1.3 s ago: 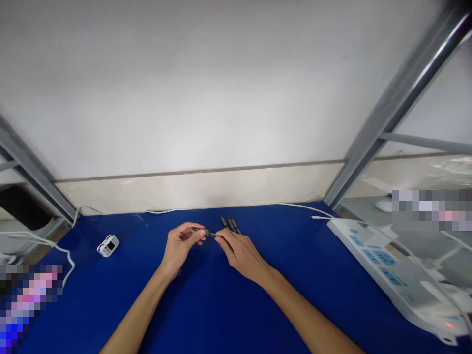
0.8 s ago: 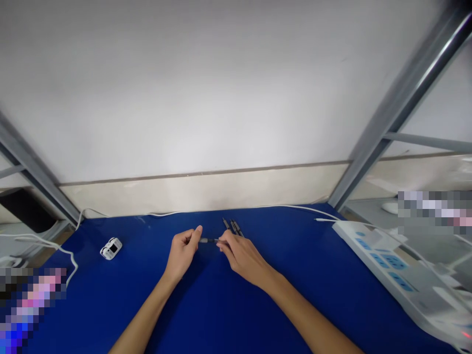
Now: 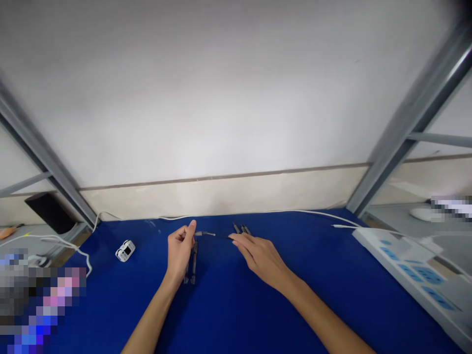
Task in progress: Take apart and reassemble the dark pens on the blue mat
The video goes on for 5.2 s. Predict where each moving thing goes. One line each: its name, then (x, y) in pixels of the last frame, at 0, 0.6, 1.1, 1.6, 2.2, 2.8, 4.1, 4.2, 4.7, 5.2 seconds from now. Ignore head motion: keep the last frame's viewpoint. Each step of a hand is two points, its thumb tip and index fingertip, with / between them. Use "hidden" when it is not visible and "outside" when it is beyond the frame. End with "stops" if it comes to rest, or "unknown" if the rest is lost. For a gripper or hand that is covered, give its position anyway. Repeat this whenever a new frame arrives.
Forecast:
dark pen with grey grip: (235, 239) (234, 246) (234, 247) (233, 245) (233, 244) (233, 245) (262, 236) (269, 236) (281, 239) (270, 231)
left hand: (194, 223)/(191, 243) (222, 242)/(219, 239) (224, 247)/(222, 243) (224, 249)/(223, 233) (222, 246)/(223, 233) (222, 244)/(223, 236) (205, 228)/(209, 229) (198, 225)/(202, 227) (188, 221)/(191, 223) (188, 221)/(192, 222)
right hand: (239, 244)/(229, 236) (233, 249)/(234, 246) (234, 249)/(230, 245) (235, 247)/(232, 246) (235, 246)/(232, 245) (235, 247)/(231, 245) (269, 213)/(266, 222) (276, 210)/(273, 224) (295, 213)/(293, 232) (281, 209)/(281, 226)

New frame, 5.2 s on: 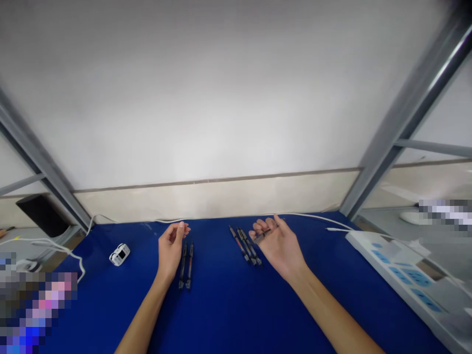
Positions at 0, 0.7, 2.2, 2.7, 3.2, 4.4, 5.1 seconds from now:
dark pen with grey grip: (264, 234) (201, 248) hidden hidden hidden hidden hidden
dark pen with red refill: (239, 244) (239, 244) (234, 241) (229, 252) (229, 253) (231, 253) (234, 241)
left hand: (183, 224)/(187, 226) (193, 230)/(196, 230) (204, 239)/(203, 226) (210, 249)/(215, 251) (210, 249)/(213, 251) (217, 256)/(223, 250) (197, 238)/(201, 242)
right hand: (275, 213)/(274, 229) (227, 242)/(219, 255) (237, 244)/(232, 240) (229, 254)/(229, 258) (230, 254)/(223, 250) (230, 252)/(224, 253) (236, 244)/(230, 240)

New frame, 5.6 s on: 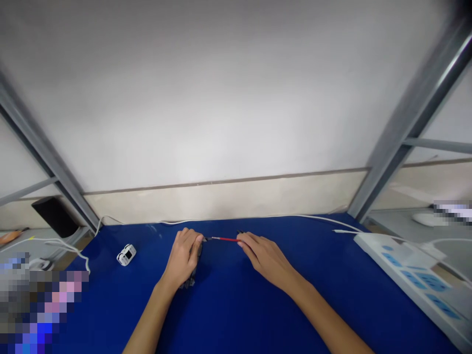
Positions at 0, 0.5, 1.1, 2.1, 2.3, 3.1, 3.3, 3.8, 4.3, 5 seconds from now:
dark pen with red refill: (239, 241) (237, 244) (235, 254) (235, 252) (236, 251) (236, 252) (236, 253) (239, 242) (287, 243) (279, 238)
left hand: (200, 237)/(204, 243) (204, 241)/(207, 246) (220, 253)/(226, 252) (220, 248)/(221, 242) (220, 248)/(221, 239) (220, 248)/(221, 243) (220, 250)/(222, 247) (226, 254)/(225, 251) (191, 229)/(191, 227) (192, 230)/(193, 227)
right hand: (242, 243)/(236, 240) (240, 246)/(233, 242) (234, 255)/(233, 254) (235, 252)/(232, 251) (235, 252)/(233, 251) (235, 252)/(232, 252) (234, 252)/(231, 256) (246, 232)/(242, 235) (298, 217)/(297, 232) (292, 212)/(285, 220)

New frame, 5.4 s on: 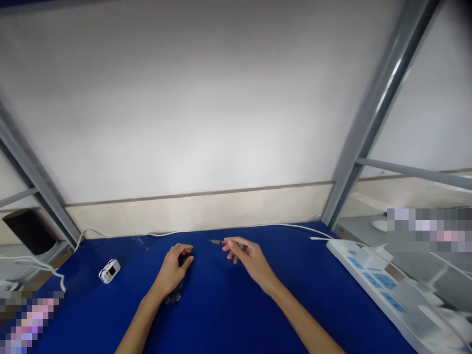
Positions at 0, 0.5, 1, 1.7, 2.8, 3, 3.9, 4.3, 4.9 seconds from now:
dark pen with red refill: (227, 243) (208, 259) (186, 276) stops
dark pen with grey grip: (232, 250) (235, 254) (238, 239) (245, 242) (220, 263) (221, 264) (220, 264) (220, 260) (219, 253)
left hand: (192, 256)/(194, 248) (194, 257)/(197, 248) (185, 244)/(186, 239) (174, 239)/(178, 237) (205, 256)/(204, 252) (205, 259)/(204, 268) (204, 258)/(198, 272) (198, 252)/(192, 272) (189, 247)/(182, 267)
right hand: (230, 241)/(224, 241) (229, 254)/(229, 250) (238, 241)/(239, 239) (238, 243)/(241, 234) (220, 264)/(217, 269) (221, 263)/(217, 265) (224, 263)/(220, 271) (223, 261)/(213, 257) (233, 257)/(216, 251)

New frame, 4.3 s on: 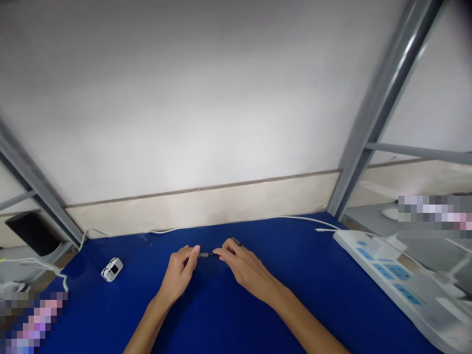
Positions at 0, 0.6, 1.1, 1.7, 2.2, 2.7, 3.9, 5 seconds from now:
dark pen with grey grip: (221, 256) (220, 248) (224, 254) (223, 258) (221, 255) (222, 257) (266, 248) (224, 250)
left hand: (199, 248)/(193, 268) (189, 244)/(182, 264) (200, 252)/(197, 266) (207, 258)/(207, 260) (209, 259)/(208, 241) (210, 257)/(210, 245) (183, 239)/(184, 237) (196, 252)/(200, 245)
right hand: (225, 256)/(214, 253) (235, 252)/(217, 247) (225, 255)/(220, 250) (222, 258)/(217, 258) (223, 257)/(219, 256) (222, 257)/(218, 257) (274, 221)/(275, 236) (218, 260)/(215, 247)

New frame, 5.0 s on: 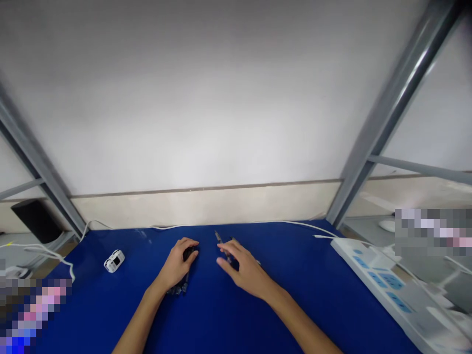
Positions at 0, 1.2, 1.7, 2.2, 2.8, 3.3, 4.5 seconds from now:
dark pen with grey grip: (226, 249) (190, 274) hidden hidden hidden hidden hidden
dark pen with grey grip: (247, 254) (243, 248) (224, 258) (225, 252) (226, 245) (227, 242) (216, 251)
left hand: (198, 250)/(201, 243) (197, 244)/(197, 237) (208, 256)/(207, 267) (211, 259)/(210, 256) (200, 246)/(197, 260) (196, 243)/(195, 257) (211, 259)/(211, 247)
right hand: (221, 258)/(217, 246) (233, 245)/(233, 243) (218, 264)/(219, 258) (221, 261)/(220, 262) (226, 254)/(222, 250) (231, 248)/(227, 248) (222, 257)/(220, 258)

